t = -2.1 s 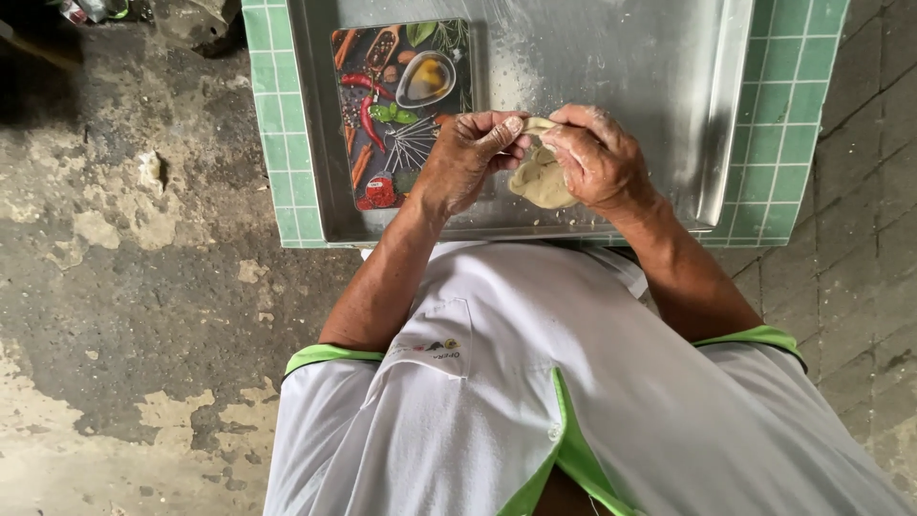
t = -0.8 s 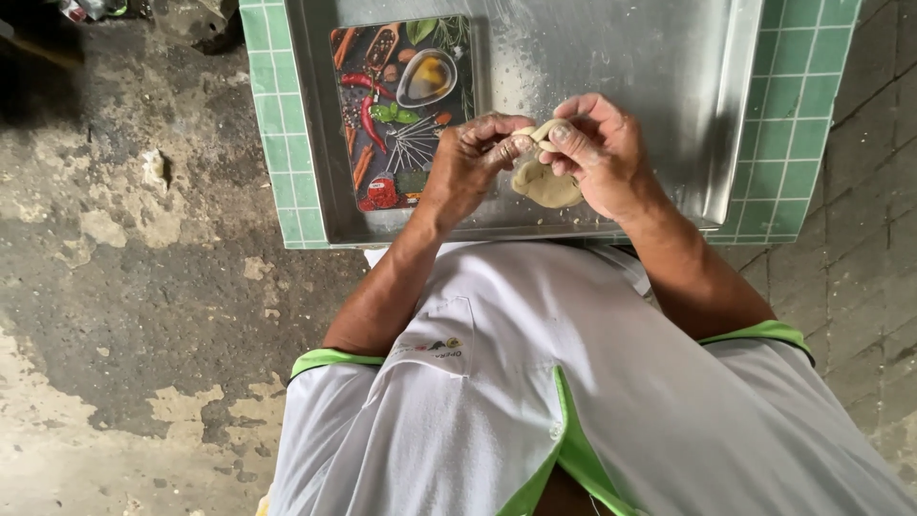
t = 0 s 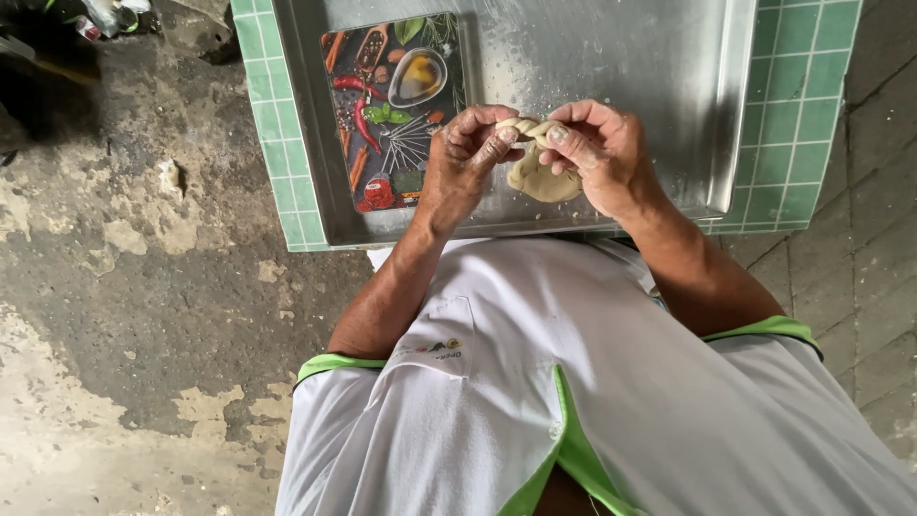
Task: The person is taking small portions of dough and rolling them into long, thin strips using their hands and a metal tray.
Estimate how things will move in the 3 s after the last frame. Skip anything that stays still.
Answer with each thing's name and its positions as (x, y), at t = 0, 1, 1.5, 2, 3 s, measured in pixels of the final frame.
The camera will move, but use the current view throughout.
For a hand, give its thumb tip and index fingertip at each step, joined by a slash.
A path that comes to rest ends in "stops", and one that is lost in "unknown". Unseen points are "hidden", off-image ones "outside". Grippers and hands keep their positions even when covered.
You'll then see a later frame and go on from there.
twisted dough strip: (527, 129) (509, 126) (514, 122) (501, 127) (492, 147)
left hand: (517, 129)/(518, 116) (519, 131)/(504, 108) (518, 130)/(503, 114) (510, 126)/(496, 116) (488, 164)/(487, 151)
right hand: (551, 130)/(548, 123) (540, 129)/(540, 122) (536, 134)/(547, 123) (544, 110)/(541, 105) (509, 118)/(529, 77)

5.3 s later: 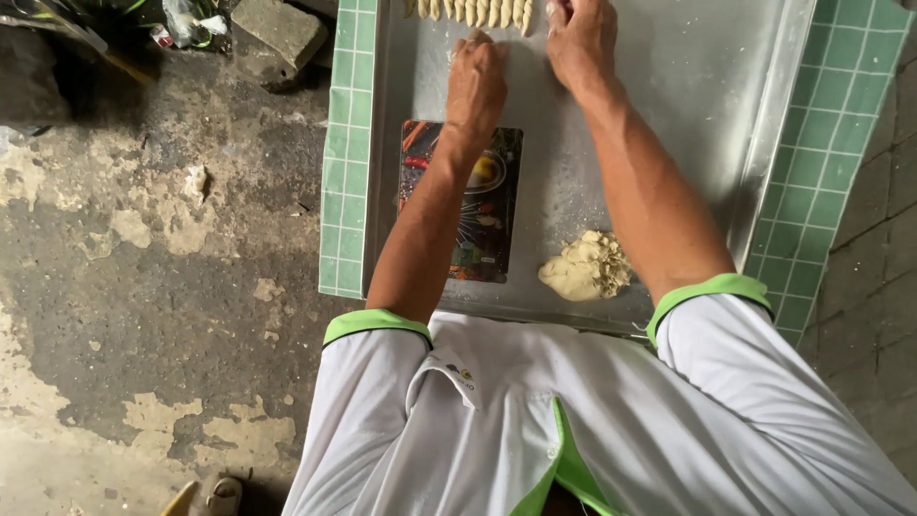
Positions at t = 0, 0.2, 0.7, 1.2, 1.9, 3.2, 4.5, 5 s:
left hand: (484, 60)/(506, 55) (471, 55)/(490, 40) (458, 78)/(470, 62) (415, 88)/(427, 76) (384, 111)/(388, 95) (393, 116)/(395, 104) (392, 111)/(390, 90) (394, 108)/(394, 93)
right hand: (552, 8)/(551, 10) (525, 22)/(539, 19) (546, 30)/(541, 29) (543, 48)/(543, 27) (556, 41)/(554, 16) (557, 51)/(544, 22) (592, 143)/(589, 141) (610, 206)/(615, 198)

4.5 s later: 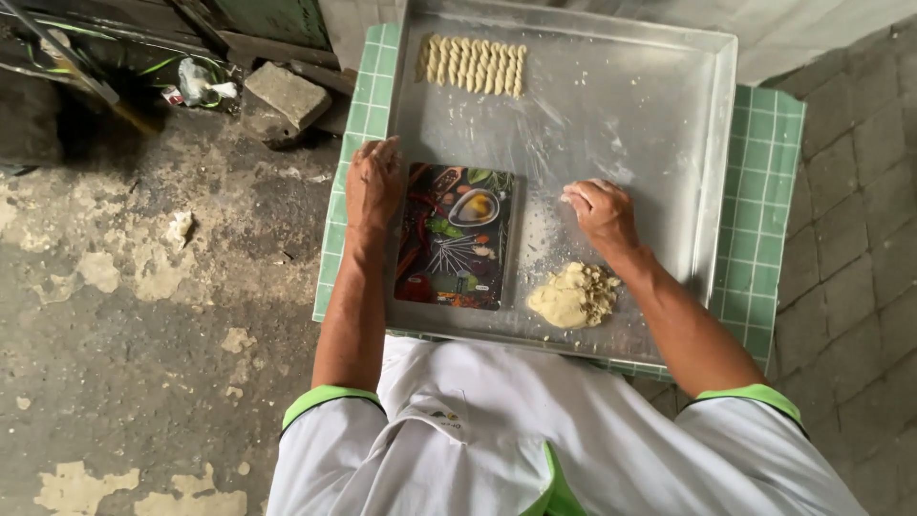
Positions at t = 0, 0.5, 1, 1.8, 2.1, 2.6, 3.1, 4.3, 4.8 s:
small dough piece: hidden hidden hidden hidden hidden (597, 289) (620, 274) (600, 277) (580, 278)
left hand: (398, 157)/(397, 141) (399, 155)/(399, 144) (398, 156)/(399, 141) (398, 154)/(396, 142) (398, 156)/(398, 143) (397, 155)/(395, 142) (402, 146)/(400, 143) (591, 280)/(595, 274) (575, 282)/(579, 268)
right hand: (567, 195)/(564, 194) (585, 246)/(589, 239) (586, 314)/(588, 288) (573, 289)/(582, 271) (590, 287)/(584, 274) (594, 293)/(589, 281) (625, 276)/(625, 264) (606, 279)/(623, 248) (576, 289)/(576, 277)

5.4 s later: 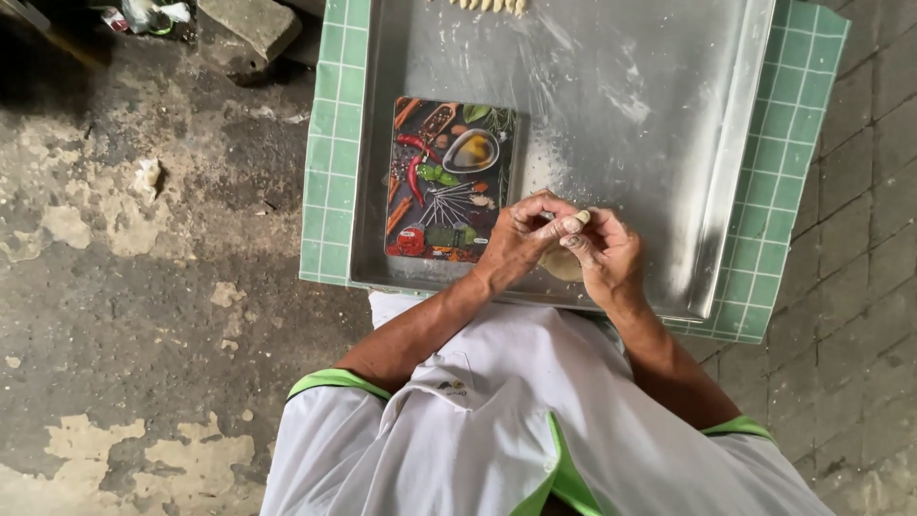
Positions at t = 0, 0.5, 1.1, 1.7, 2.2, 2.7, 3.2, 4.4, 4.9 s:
small dough piece: (580, 218) (581, 222) (475, 172) (450, 163) (454, 162) (452, 159) (452, 159) (577, 239) (558, 243)
left hand: (576, 224)/(579, 208) (585, 224)/(586, 224) (466, 178)/(467, 167) (444, 163)/(439, 148) (446, 156)/(448, 145) (360, 139)/(366, 106) (368, 140)/(378, 109) (568, 243)/(568, 233) (556, 252)/(553, 246)
right hand: (565, 237)/(578, 220) (583, 231)/(589, 218) (624, 212)/(612, 204) (611, 208)/(604, 201) (617, 209)/(611, 200) (614, 204)/(608, 197) (610, 202)/(604, 196) (573, 239)/(572, 231) (585, 251)/(590, 241)

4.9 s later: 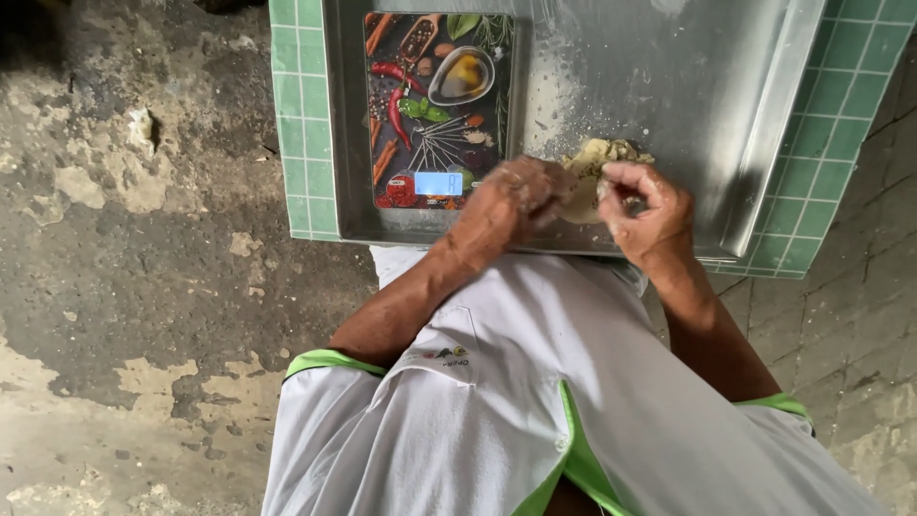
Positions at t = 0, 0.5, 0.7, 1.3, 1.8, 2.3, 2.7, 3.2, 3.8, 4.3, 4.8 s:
small dough piece: (565, 183) (443, 90) (450, 88) (457, 100) (457, 100) (457, 100) (545, 152) (585, 163) (570, 180) (578, 179) (579, 178)
left hand: (563, 194)/(559, 187) (441, 89)/(449, 86) (450, 87)/(453, 84) (312, 81)/(311, 19) (314, 84)/(331, 31) (419, 91)/(414, 61) (551, 158)/(539, 142) (578, 176)/(580, 145) (568, 181)/(561, 173) (575, 177)/(574, 165) (567, 170)/(567, 165)
right hand: (598, 189)/(603, 177) (619, 173)/(619, 161) (629, 164)/(625, 153) (644, 149)/(637, 143) (648, 149)/(642, 142) (651, 147)/(643, 141) (578, 183)/(576, 165) (595, 159)/(594, 150) (573, 177)/(568, 159) (569, 173)/(573, 145) (564, 181)/(567, 162)

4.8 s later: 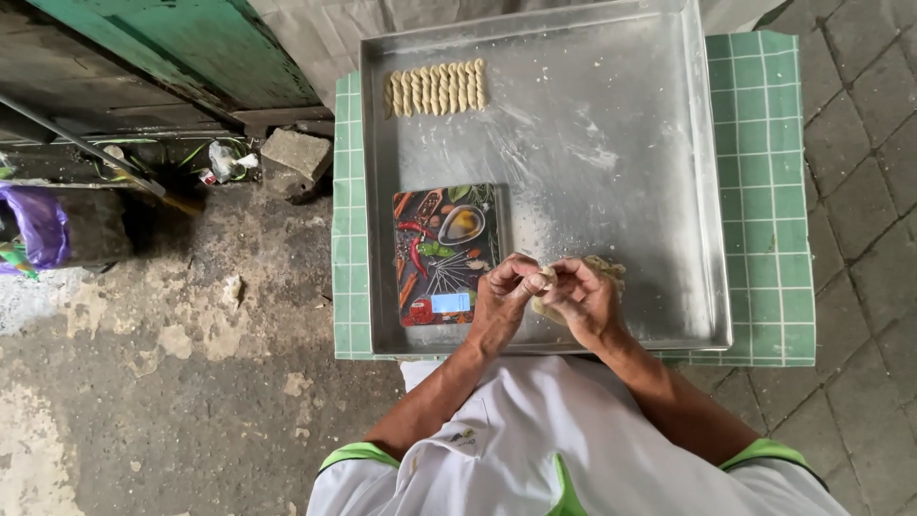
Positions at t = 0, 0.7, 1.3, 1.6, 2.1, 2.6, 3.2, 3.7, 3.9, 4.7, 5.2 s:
small dough piece: (547, 277) (533, 274) (532, 290) (539, 281) (547, 278) (532, 283) (520, 274) (535, 263) (541, 266) (549, 272) (547, 265)
left hand: (544, 274)/(545, 271) (539, 282)/(542, 281) (532, 285)/(534, 287) (537, 277)/(537, 280) (539, 275)/(547, 271) (528, 271)/(538, 282) (521, 269)/(526, 262) (543, 268)/(542, 259) (542, 266)/(544, 264) stops
right hand: (546, 284)/(549, 271) (547, 276)/(550, 261) (538, 300)/(539, 283) (548, 274)/(549, 262) (544, 281)/(547, 276) (527, 292)/(542, 271) (519, 289)/(535, 266) (540, 274)/(541, 264) (554, 272)/(556, 263) (555, 271)/(557, 262) (557, 270)/(567, 261)

